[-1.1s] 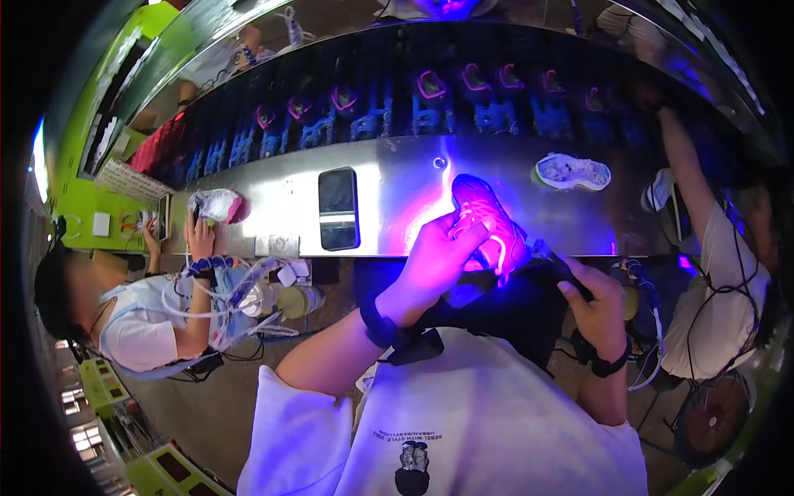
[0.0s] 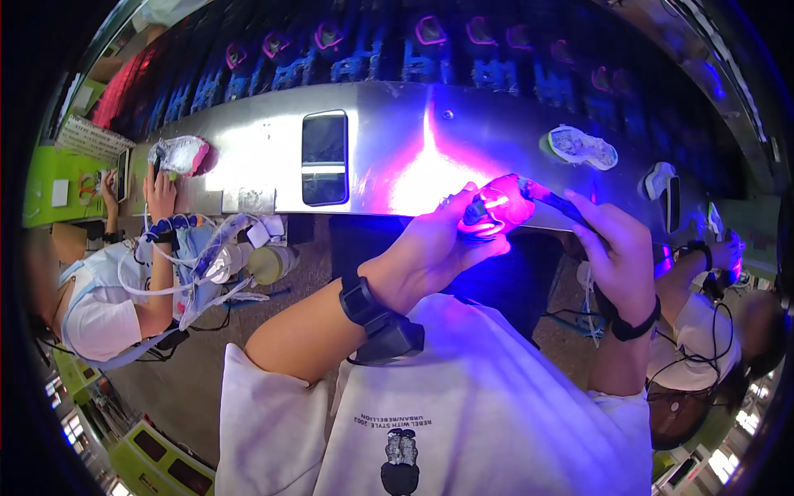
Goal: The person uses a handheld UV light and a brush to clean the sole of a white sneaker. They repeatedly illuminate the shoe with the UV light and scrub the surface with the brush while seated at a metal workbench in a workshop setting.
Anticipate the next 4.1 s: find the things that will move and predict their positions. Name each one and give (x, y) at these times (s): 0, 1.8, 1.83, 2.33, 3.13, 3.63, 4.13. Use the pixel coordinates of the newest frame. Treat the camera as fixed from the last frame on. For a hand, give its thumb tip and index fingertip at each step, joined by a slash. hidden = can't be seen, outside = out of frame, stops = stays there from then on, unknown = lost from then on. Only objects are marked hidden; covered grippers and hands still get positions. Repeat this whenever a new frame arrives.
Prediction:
black-handled brush: (558, 205) (586, 220) (588, 219) (589, 216) (597, 223) (581, 259) (587, 248)
dark sneaker with pink laces: (496, 208) (360, 16) (358, 16) (357, 24) stops
dark sneaker with pink laces: (481, 33) (481, 33) (481, 33) (453, 26) (578, 239) (561, 226) (577, 211)
left hand: (468, 183)/(493, 198) (379, 19)/(359, 27) (373, 20)/(357, 27) (453, 18)/(445, 19) (523, 235)/(556, 197) (504, 233)/(545, 222) (514, 216)/(557, 192)
right hand: (575, 231)/(569, 193) (575, 238)/(579, 218) (576, 238)/(580, 219) (580, 237)/(585, 223) (600, 247)/(607, 218) (578, 279)/(579, 248) (587, 266)/(582, 239)

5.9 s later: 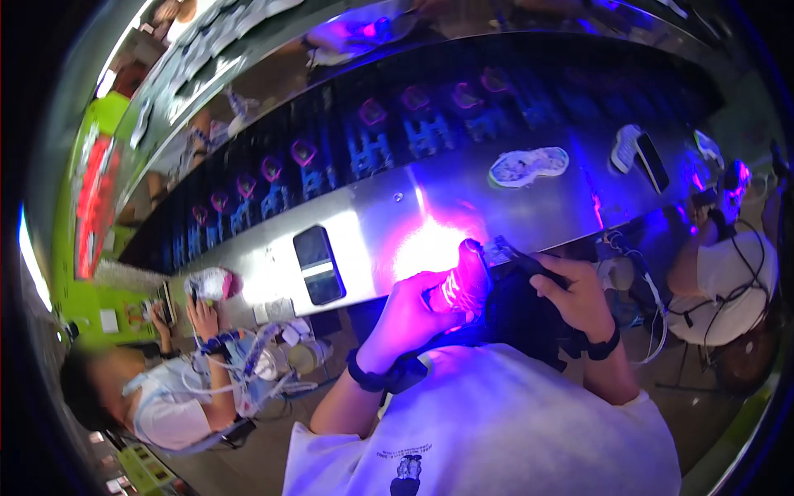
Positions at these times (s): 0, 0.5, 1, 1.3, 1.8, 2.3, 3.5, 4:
black-handled brush: (528, 264) (514, 270) (502, 269) (522, 284) (514, 264) (470, 249) (577, 269) (563, 271)
dark sneaker with pink laces: (465, 283) (468, 285) (441, 272) (437, 261) (433, 263) (408, 265) (495, 251) (483, 232)
left hand: (468, 319)/(461, 281) (468, 305)/(466, 283) (449, 288)/(446, 271) (449, 271)/(434, 249) (422, 249)/(439, 253) (391, 258)/(424, 263) (453, 274)/(488, 267) (449, 252)/(480, 230)
right hand: (532, 287)/(527, 262) (522, 288)/(514, 263) (510, 288)/(507, 267) (532, 302)/(527, 277) (527, 281)/(519, 254) (496, 265)/(482, 236) (585, 293)/(587, 251) (569, 288)/(563, 255)

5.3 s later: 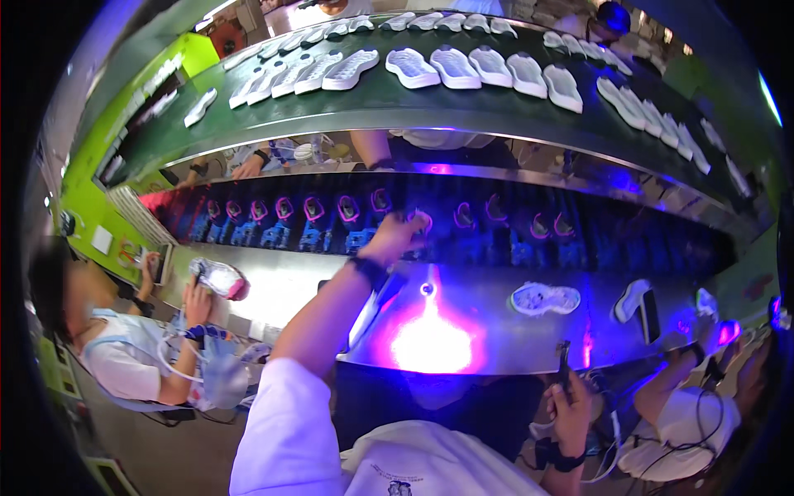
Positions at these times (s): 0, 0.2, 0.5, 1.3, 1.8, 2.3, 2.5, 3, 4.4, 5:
black-handled brush: (563, 367) (543, 367) (539, 372) (530, 385) (533, 395) (528, 393) (530, 391) (539, 373) (545, 388) (511, 367)
dark sneaker with pink laces: (418, 224) (446, 295) (494, 396) (501, 377) (499, 371) (476, 376) (470, 376) (495, 374) (496, 352) (458, 366)
left hand: (421, 220)/(422, 220) (440, 300)/(443, 291) (458, 389)/(477, 366) (455, 378)/(485, 367) (457, 373)/(484, 348) (446, 376)/(467, 352) (453, 384)/(467, 357) (482, 408)/(485, 368) (489, 353)/(480, 349) (445, 349)/(461, 356)
right hand: (554, 386)/(559, 366) (538, 387)/(545, 363) (540, 390)/(544, 359) (532, 403)/(527, 375) (530, 410)/(528, 382) (530, 410)/(532, 382) (535, 408)/(532, 381) (536, 390)/(537, 364) (541, 404)/(544, 379) (528, 383)/(520, 357)

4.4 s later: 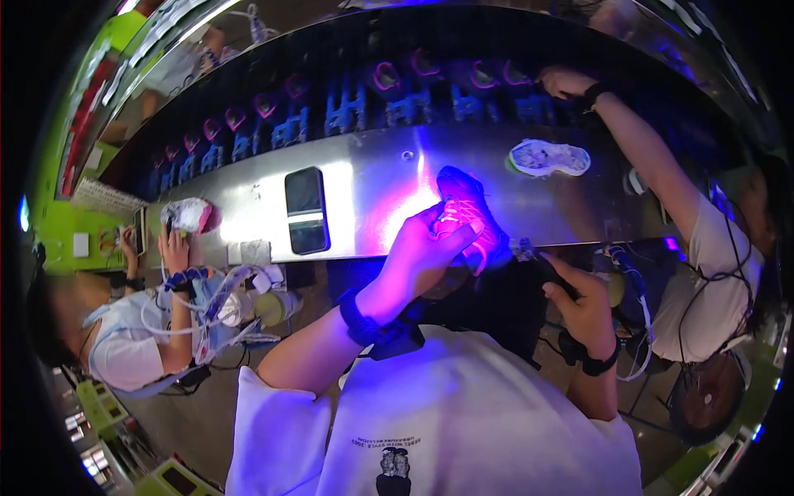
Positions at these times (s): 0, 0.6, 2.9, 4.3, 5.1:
black-handled brush: (548, 269) (497, 241) (577, 250) (555, 244) (555, 272)
dark sneaker with pink laces: (471, 221) (425, 244) (306, 93) stops
dark sneaker with pink laces: (426, 64) (426, 64) hidden (510, 265) (502, 241)
left hand: (470, 225)/(461, 221) (412, 225)/(437, 233) (410, 69)/(395, 60) (480, 279)/(509, 270) (469, 255)/(496, 220)
right hand: (544, 290)/(545, 257) (523, 264)/(507, 227) (571, 270)/(573, 262) (559, 267)/(558, 244) (555, 288)/(547, 269)

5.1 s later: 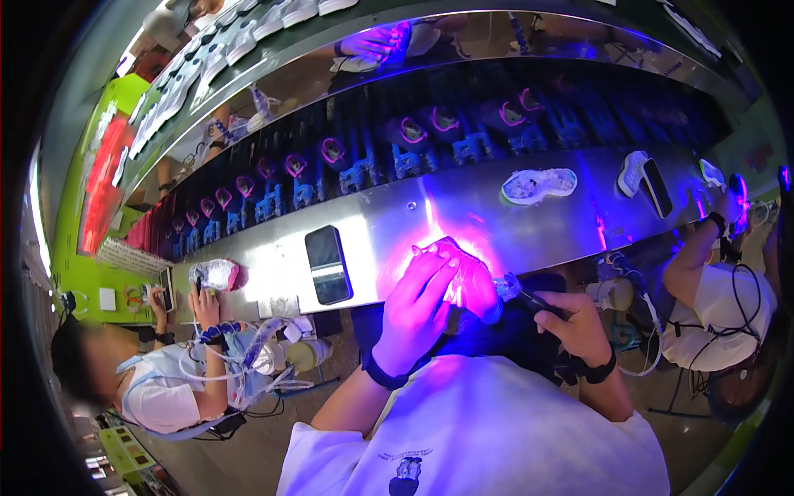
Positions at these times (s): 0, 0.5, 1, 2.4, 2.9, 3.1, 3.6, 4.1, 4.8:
black-handled brush: (533, 300) (524, 300) (534, 284) (520, 288) (543, 290) (537, 283) (510, 268) (518, 287) (543, 271)
dark sneaker with pink laces: (469, 280) (448, 289) (461, 286) (462, 282) (466, 264) (459, 272) (435, 280) (439, 282) (522, 232)
left hand: (442, 298)/(456, 262) (437, 305)/(438, 269) (465, 324)/(460, 280) (459, 301)/(451, 296) (466, 270)/(458, 256) (449, 265)/(461, 273) (424, 271)/(455, 276) (428, 278)/(459, 293) (498, 260)/(487, 220)
right hand: (535, 316)/(526, 298) (529, 319)/(527, 293) (535, 298)/(531, 280) (528, 302)/(522, 280) (552, 306)/(548, 283) (548, 301)/(543, 274) (528, 286)/(518, 257) (522, 301)/(518, 274) (545, 289)/(547, 258)

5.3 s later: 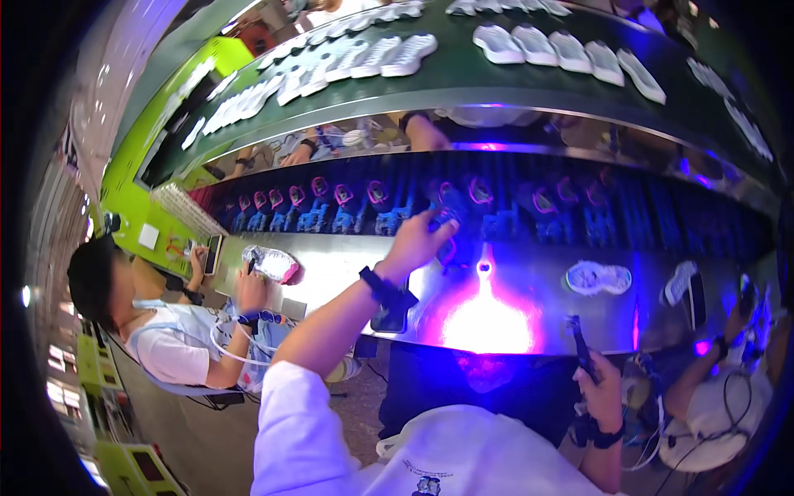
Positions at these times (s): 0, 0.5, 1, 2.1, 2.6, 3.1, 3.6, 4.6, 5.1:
black-handled brush: (582, 350) (593, 335) (612, 344) (590, 350) (586, 380) (595, 370) (582, 372) (589, 352) (579, 367)
dark sneaker with pink laces: (443, 231) (379, 191) (401, 193) stops
dark sneaker with pink laces: (479, 192) (479, 192) (474, 184) (544, 365) (554, 353) (575, 345) (540, 344) (557, 352) (544, 341)
left hand: (452, 227)/(437, 213) (418, 181)/(404, 181) (482, 209)/(477, 185) (513, 370)/(537, 355) (516, 361)/(543, 347) (531, 354)/(564, 326) (512, 354)/(529, 325) (545, 381)/(549, 352) (534, 359)/(532, 357)
right hand: (576, 374)/(581, 351) (587, 360)/(594, 337) (603, 367)/(609, 347) (588, 368)/(594, 343) (586, 391)/(585, 370) (594, 388)/(591, 368) (580, 389)/(586, 368) (591, 368)/(588, 351) (578, 376)/(577, 360)

